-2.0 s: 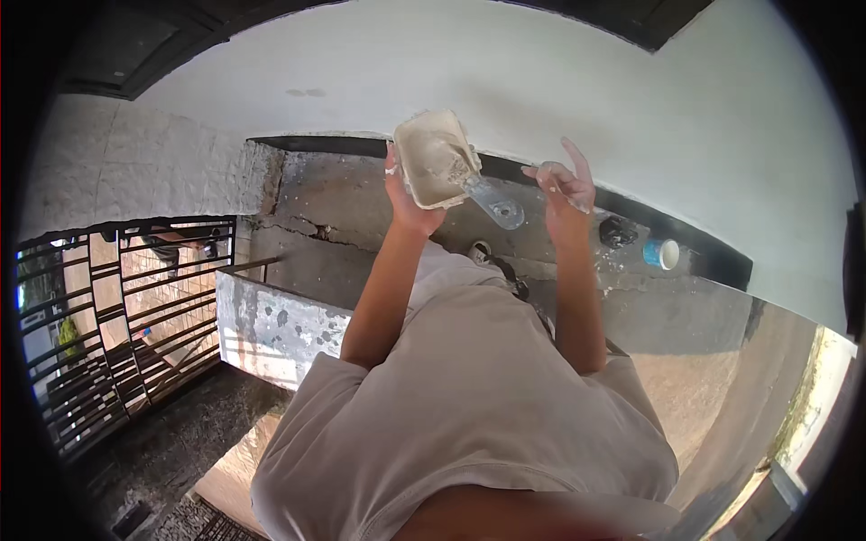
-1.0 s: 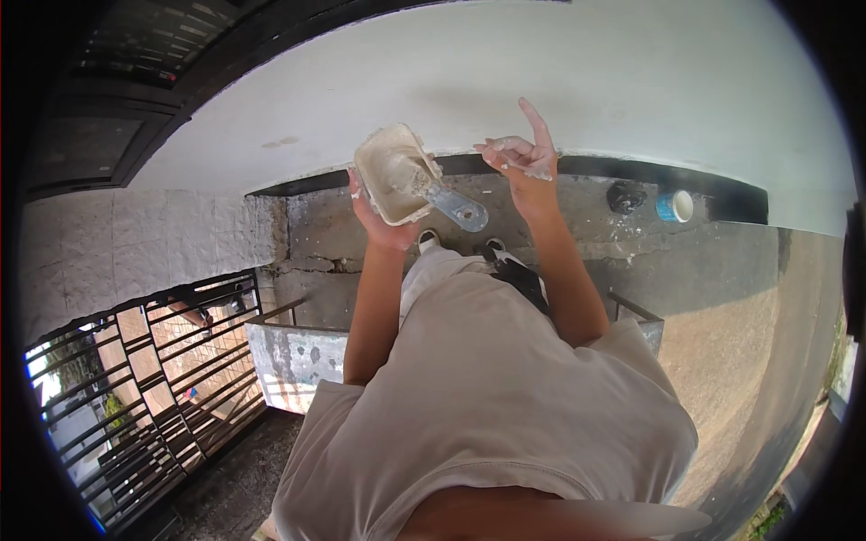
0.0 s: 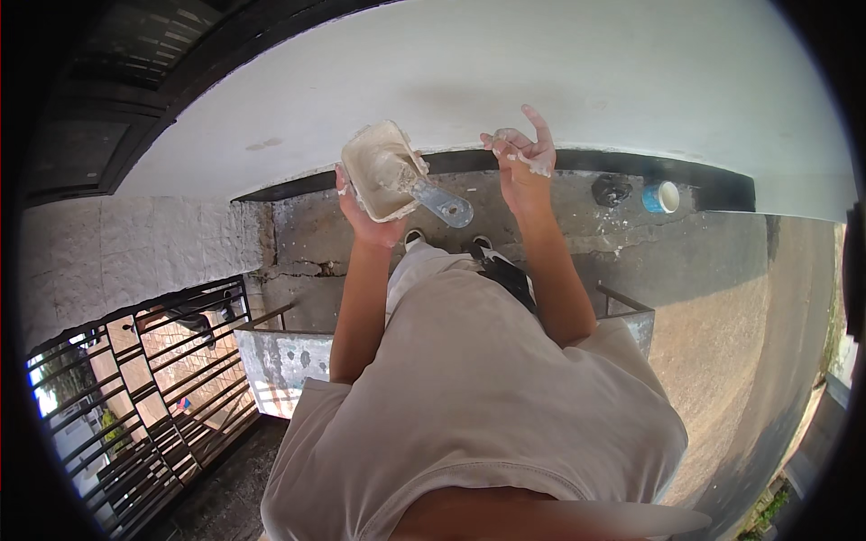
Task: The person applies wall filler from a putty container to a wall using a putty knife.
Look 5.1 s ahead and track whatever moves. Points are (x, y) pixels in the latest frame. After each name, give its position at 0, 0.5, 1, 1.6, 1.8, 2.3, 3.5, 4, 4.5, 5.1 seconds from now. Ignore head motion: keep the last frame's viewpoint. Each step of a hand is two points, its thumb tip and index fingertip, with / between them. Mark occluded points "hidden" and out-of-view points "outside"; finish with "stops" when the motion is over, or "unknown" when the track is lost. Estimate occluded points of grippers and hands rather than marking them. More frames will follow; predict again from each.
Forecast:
beige rectangular putty container: (384, 170) (387, 172) (386, 176) (367, 181) (364, 176) (306, 192) (278, 182) (278, 181) (277, 185) (267, 196)
putty knife with blue-gray handle: (425, 193) (427, 195) (428, 198) (415, 188) (399, 191) (326, 228) (277, 221) (275, 218) (281, 226) (277, 233)
left hand: (333, 169)/(381, 139) (338, 169)/(386, 140) (337, 173)/(384, 145) (319, 187)/(358, 151) (317, 191)/(347, 154) (269, 211)/(295, 171) (244, 189)/(275, 156) (242, 188)/(274, 157) (243, 193)/(272, 162) (238, 204)/(263, 172)
right hand: (498, 147)/(520, 108) (533, 152)/(539, 136) (518, 148)/(520, 107) (463, 189)/(471, 152) (413, 220)/(408, 176) (331, 237)/(323, 225) (284, 227)/(269, 216) (281, 231)/(270, 216) (286, 236)/(273, 222) (279, 244)/(273, 230)

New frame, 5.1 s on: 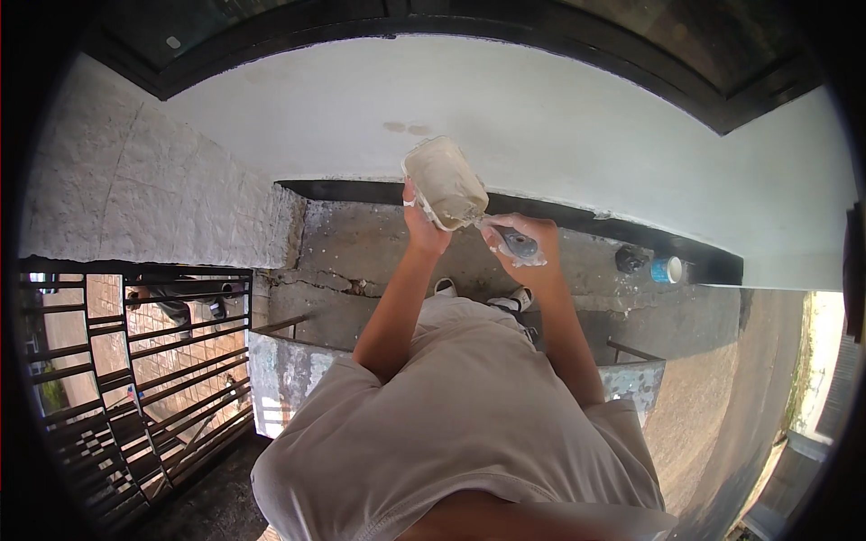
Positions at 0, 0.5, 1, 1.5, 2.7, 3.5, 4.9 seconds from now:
beige rectangular putty container: (445, 183) (454, 190) (454, 180) (493, 197) (489, 195) (486, 184) (491, 175)
putty knife with blue-gray handle: (489, 226) (474, 229) (495, 232) (536, 222) (514, 236) (515, 233) (520, 208)
left hand: (407, 176)/(440, 155) (408, 186)/(445, 166) (406, 173)/(445, 151) (453, 168)/(493, 162) (466, 158)/(495, 166) (461, 150)/(495, 156) (461, 146)/(494, 151)
right hand: (483, 238)/(488, 222) (473, 236)/(471, 212) (487, 247)/(487, 228) (531, 241)/(538, 212) (523, 256)/(511, 225) (528, 258)/(517, 231) (542, 238)/(520, 199)

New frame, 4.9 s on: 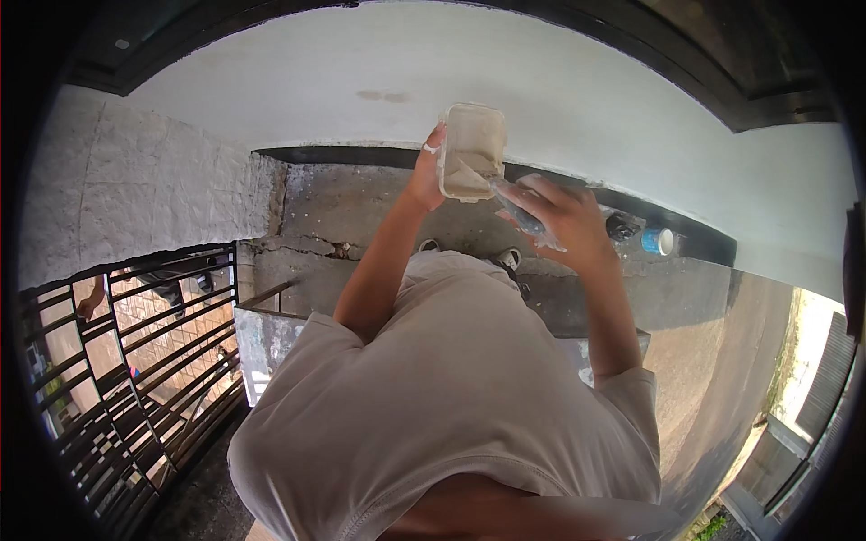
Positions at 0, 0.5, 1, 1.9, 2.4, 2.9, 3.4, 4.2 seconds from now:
beige rectangular putty container: (472, 151) (477, 153) (469, 149) (442, 168) (434, 174) (452, 170) (456, 166) (451, 175)
putty knife with blue-gray handle: (502, 193) (492, 196) (496, 204) (476, 217) (466, 221) (497, 163) (503, 184) (508, 207)
left hand: (439, 121)/(477, 123) (446, 124)/(484, 126) (431, 119)/(476, 120) (400, 152)/(437, 137) (400, 155)/(429, 142) (424, 150)/(449, 137) (427, 145)/(452, 133) (426, 156)/(451, 146)
right hand: (525, 225)/(502, 186) (517, 230)/(485, 189) (527, 233)/(493, 198) (508, 241)/(475, 210) (491, 238)/(469, 210) (514, 194)/(510, 161) (514, 202)/(520, 181) (516, 213)/(517, 211)

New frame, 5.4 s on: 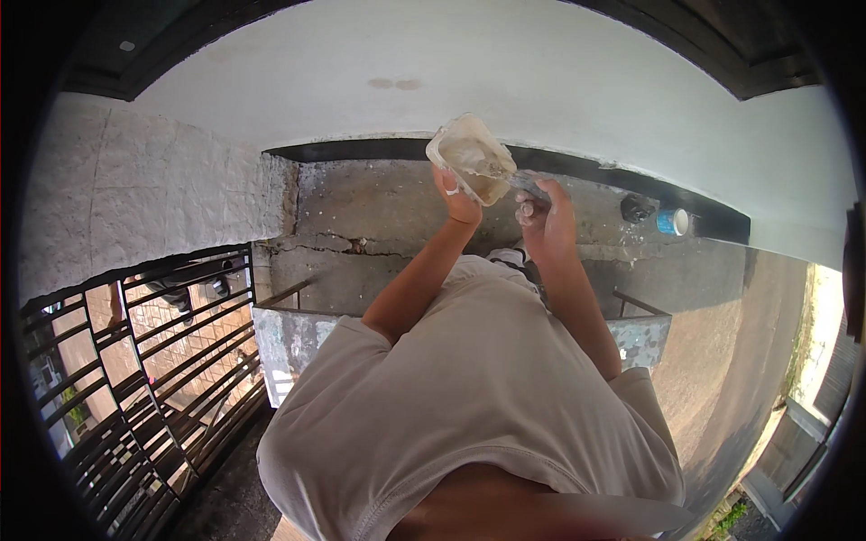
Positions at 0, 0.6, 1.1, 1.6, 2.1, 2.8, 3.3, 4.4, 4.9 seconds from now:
beige rectangular putty container: (471, 160) (478, 149) (507, 147) (551, 164) (553, 188) (573, 190) (542, 202) (420, 189) (394, 164)
putty knife with blue-gray handle: (513, 179) (512, 194) (538, 198) (590, 218) (607, 222) (614, 214) (590, 226) (468, 225) (437, 209)
left hand: (440, 169)/(445, 137) (439, 141)/(467, 122) (469, 129)/(499, 117) (522, 145)/(546, 134) (524, 183)/(535, 160) (545, 184)/(560, 161) (507, 205)/(528, 171) (376, 193)/(410, 161) (343, 169)/(378, 136)
right hand: (542, 180)/(530, 174) (514, 220)/(506, 186) (537, 237)/(539, 205) (595, 241)/(597, 206) (614, 244)/(610, 216) (622, 238)/(618, 208) (600, 247)/(592, 219) (479, 254)/(471, 220) (441, 235)/(440, 210)

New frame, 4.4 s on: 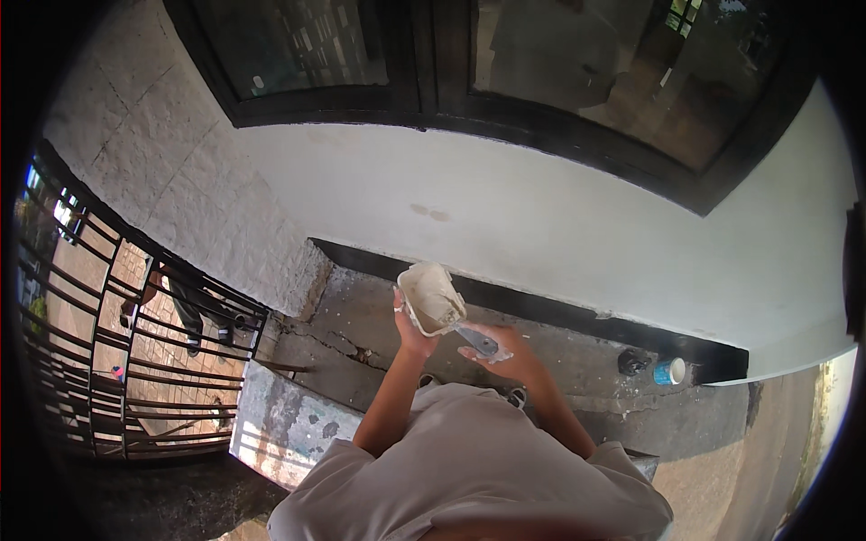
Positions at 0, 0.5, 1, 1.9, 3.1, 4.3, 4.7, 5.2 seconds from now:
beige rectangular putty container: (430, 298) (415, 271) (405, 282) (538, 313) (504, 285) (477, 290) (475, 287) (487, 298)
putty knife with blue-gray handle: (460, 329) (438, 305) (428, 313) (573, 342) (513, 329) (473, 338) (473, 330) (478, 333)
left hand: (396, 290)/(428, 275) (378, 262)/(409, 247) (366, 279)/(395, 261) (512, 290)/(544, 290) (484, 256)/(520, 261) (451, 267)/(494, 271) (446, 266)/(491, 268) (455, 271)/(502, 274)
right hand: (464, 354)/(464, 325) (437, 327)/(440, 307) (429, 332)/(431, 310) (565, 351)/(579, 343) (506, 341)/(525, 324) (464, 352)/(470, 329) (460, 347)/(465, 318) (469, 350)/(473, 321)

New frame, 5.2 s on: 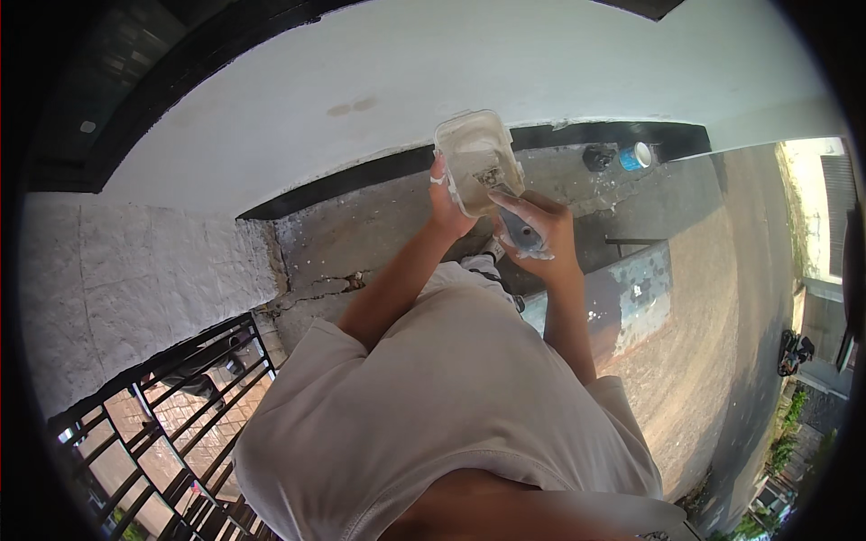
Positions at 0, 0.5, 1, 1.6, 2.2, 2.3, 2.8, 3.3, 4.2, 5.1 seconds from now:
beige rectangular putty container: (479, 162) (438, 151) (407, 168) (403, 217) (399, 188) (407, 186) (419, 193) (421, 175) (352, 186) (339, 179)
putty knife with blue-gray handle: (503, 206) (486, 209) (477, 199) (468, 209) (476, 189) (471, 181) (485, 189) (489, 187) (404, 208) (369, 211)
left hand: (431, 152)/(477, 130) (400, 153)/(439, 125) (371, 183)/(395, 142) (371, 247)/(374, 193) (368, 207)/(378, 164) (372, 208)/(382, 166) (387, 216)/(398, 177) (394, 196)/(406, 156) (317, 202)/(341, 165) (296, 185)/(334, 155)
right hand: (500, 227)/(495, 196) (490, 225)/(476, 203) (486, 211)/(477, 193) (477, 214)/(463, 205) (480, 199)/(469, 187) (474, 195)/(463, 181) (490, 201)/(481, 186) (497, 201)/(484, 184) (403, 222)/(396, 203) (363, 228)/(357, 208)

